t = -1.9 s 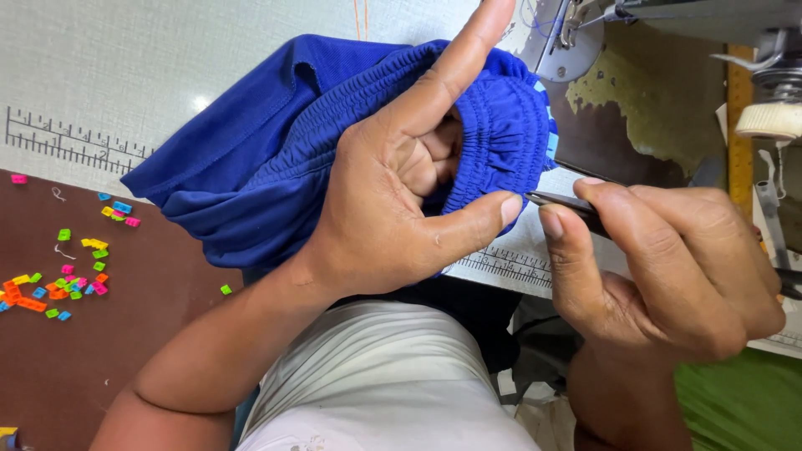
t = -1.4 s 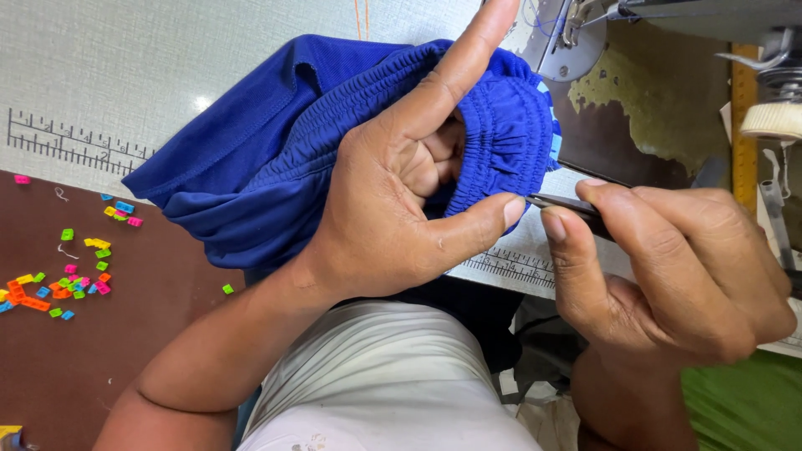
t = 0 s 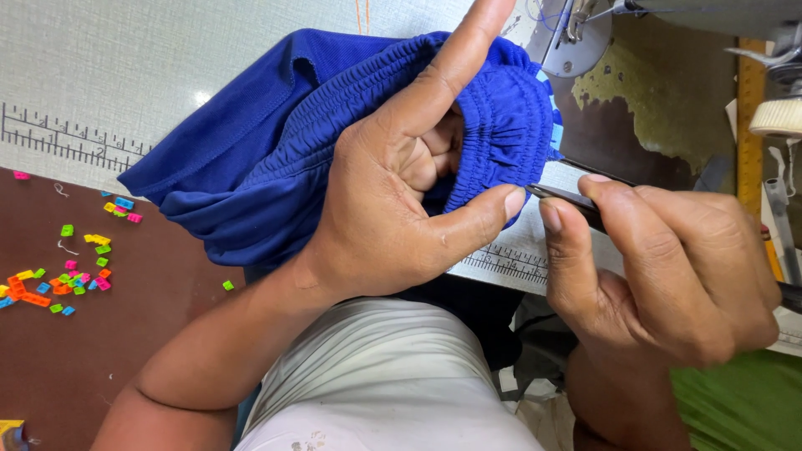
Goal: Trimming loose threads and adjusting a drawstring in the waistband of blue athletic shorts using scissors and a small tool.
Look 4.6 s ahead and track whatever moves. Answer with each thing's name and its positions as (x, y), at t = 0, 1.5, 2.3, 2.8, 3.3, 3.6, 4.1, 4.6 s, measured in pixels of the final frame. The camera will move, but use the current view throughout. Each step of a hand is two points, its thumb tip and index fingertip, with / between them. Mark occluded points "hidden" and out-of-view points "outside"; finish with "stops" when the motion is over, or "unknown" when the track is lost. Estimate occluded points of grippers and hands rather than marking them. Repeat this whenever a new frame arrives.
small black thread snips: (584, 207) (584, 206) (585, 209) (582, 206) (579, 208) (580, 208) (590, 220) (626, 164)
left hand: (522, 191)/(499, 3) (519, 190)/(496, 11) (517, 194)/(494, 9) (516, 189)/(493, 12) (519, 190)/(494, 10) (519, 193)/(494, 18) (518, 197)/(503, 22) (505, 202)/(507, 29)
right hand: (564, 190)/(591, 184) (564, 197)/(593, 184) (566, 190)/(591, 187) (567, 186)/(590, 183) (559, 197)/(584, 188) (557, 193)/(584, 186) (562, 204)/(582, 195) (614, 146)/(616, 141)

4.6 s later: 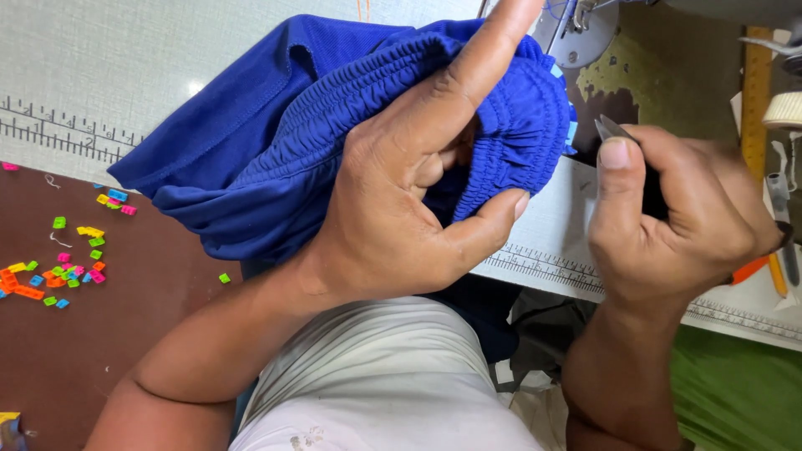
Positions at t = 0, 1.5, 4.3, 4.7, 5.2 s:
blue athletic shorts: (313, 135) (320, 140) (373, 160) (396, 180) (438, 384)
small black thread snips: (633, 157) hidden (588, 149) stops
left hand: (509, 194)/(516, 12) (496, 189)/(552, 54) (526, 242)/(582, 90) (431, 248)/(542, 126) outside/(404, 396)
right hand: (622, 137)/(622, 133) (564, 170)/(569, 181) (775, 248)/(772, 257) (422, 276)/(529, 218) (604, 430)/(564, 412)

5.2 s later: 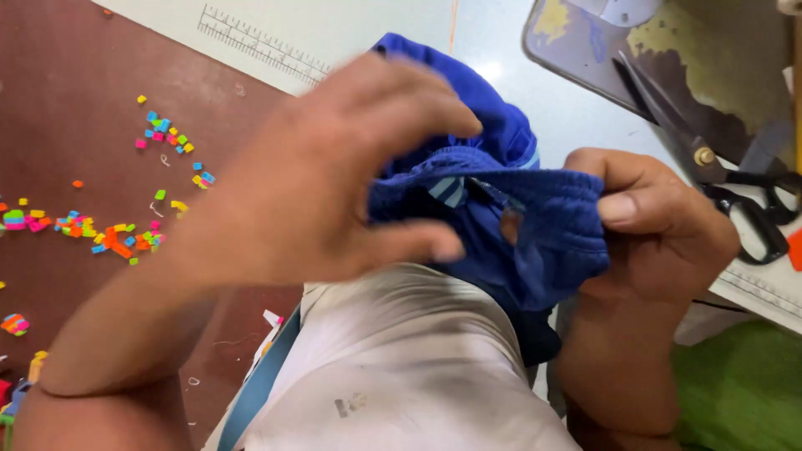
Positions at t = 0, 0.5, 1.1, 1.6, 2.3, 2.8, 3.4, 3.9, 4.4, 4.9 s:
blue athletic shorts: (489, 188) (492, 225) (464, 217) (473, 220) (466, 232) (475, 253) (451, 204) (408, 182) (407, 184) (402, 193)
left hand: (466, 221)/(468, 143) (468, 208)/(433, 218) (446, 189)/(459, 171) (448, 196)/(444, 218) (437, 204)/(427, 233) (432, 220)/(408, 244) (441, 234)/(439, 228) (433, 226)/(452, 225) (440, 230)/(450, 241) (432, 255)/(432, 257)
right hand: (626, 199)/(594, 218) (552, 232)/(536, 237) (520, 245)/(501, 243) (523, 222)/(480, 235) (509, 261)/(478, 246) (499, 267)/(475, 251) (518, 263)/(495, 250) (480, 261)/(478, 244) (481, 251)/(477, 256) (475, 264)/(478, 259)

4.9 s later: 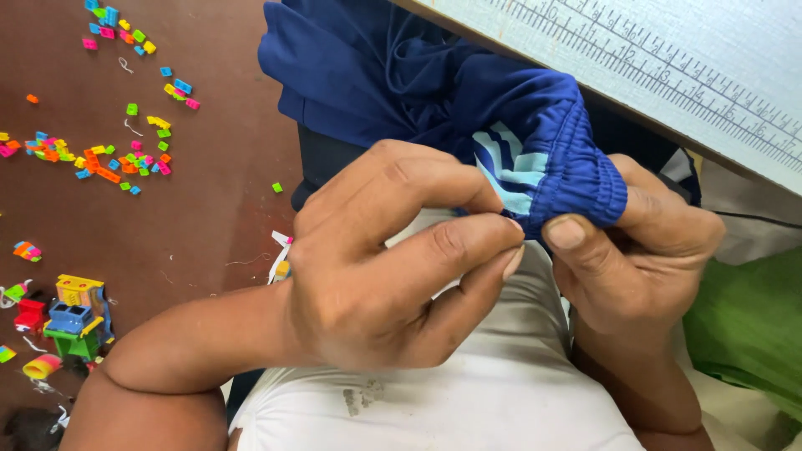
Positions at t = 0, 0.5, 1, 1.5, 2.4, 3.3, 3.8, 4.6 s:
blue athletic shorts: (445, 106) (453, 96) (453, 102) (461, 94) (461, 90) (443, 94) (441, 95) (450, 83)
left hand: (512, 230)/(508, 227) (517, 198)/(515, 210) (500, 262)/(489, 253) (548, 204)/(540, 178) (491, 251)/(486, 174) (495, 197)/(498, 208) (506, 195)/(505, 198) (469, 241)/(454, 215)
right hand: (555, 219)/(553, 208) (545, 226)/(555, 206) (564, 214)/(558, 187) (585, 226)/(570, 175) (569, 199)/(561, 152) (532, 222)/(544, 200) (524, 222)/(541, 195) (547, 202)/(549, 167)

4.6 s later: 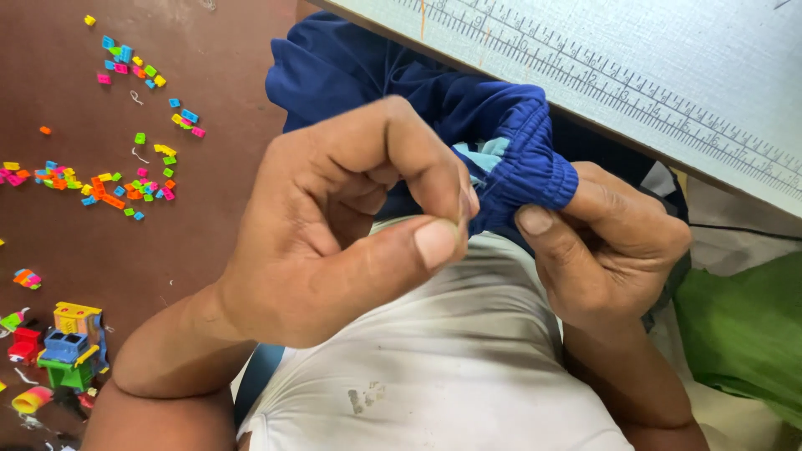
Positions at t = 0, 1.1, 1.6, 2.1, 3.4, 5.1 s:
blue athletic shorts: (439, 106) outside outside outside outside hidden
small black thread snips: hidden outside outside outside (656, 49) outside
right hand: (529, 207)/(528, 176) outside (663, 3)/(661, 8) outside (631, 50)/(671, 38) outside

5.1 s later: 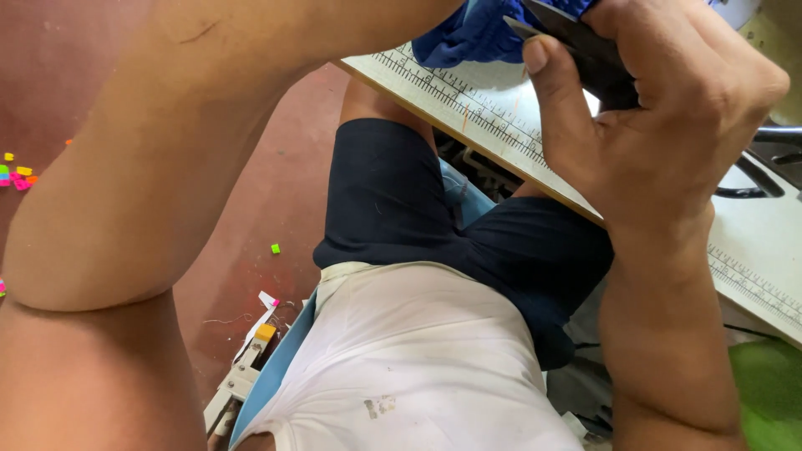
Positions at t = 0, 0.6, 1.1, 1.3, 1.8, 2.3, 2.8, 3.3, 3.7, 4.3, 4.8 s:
blue athletic shorts: hidden hidden (519, 68) (519, 68) (546, 25) hidden hidden (499, 194) (513, 168) (542, 136) (555, 140)
small black thread snips: (583, 56) (566, 67) (746, 140) (769, 142) (770, 131) stops
right hand: (535, 33)/(595, 49) (525, 22)/(578, 80) (736, 121)/(743, 145) (763, 133)/(773, 145) (721, 148)/(728, 138) (756, 121)/outside (552, 435)/(665, 127) (581, 185)/(602, 163) (579, 185)/(582, 170) (525, 182)/(564, 176) (571, 226)/(579, 229)

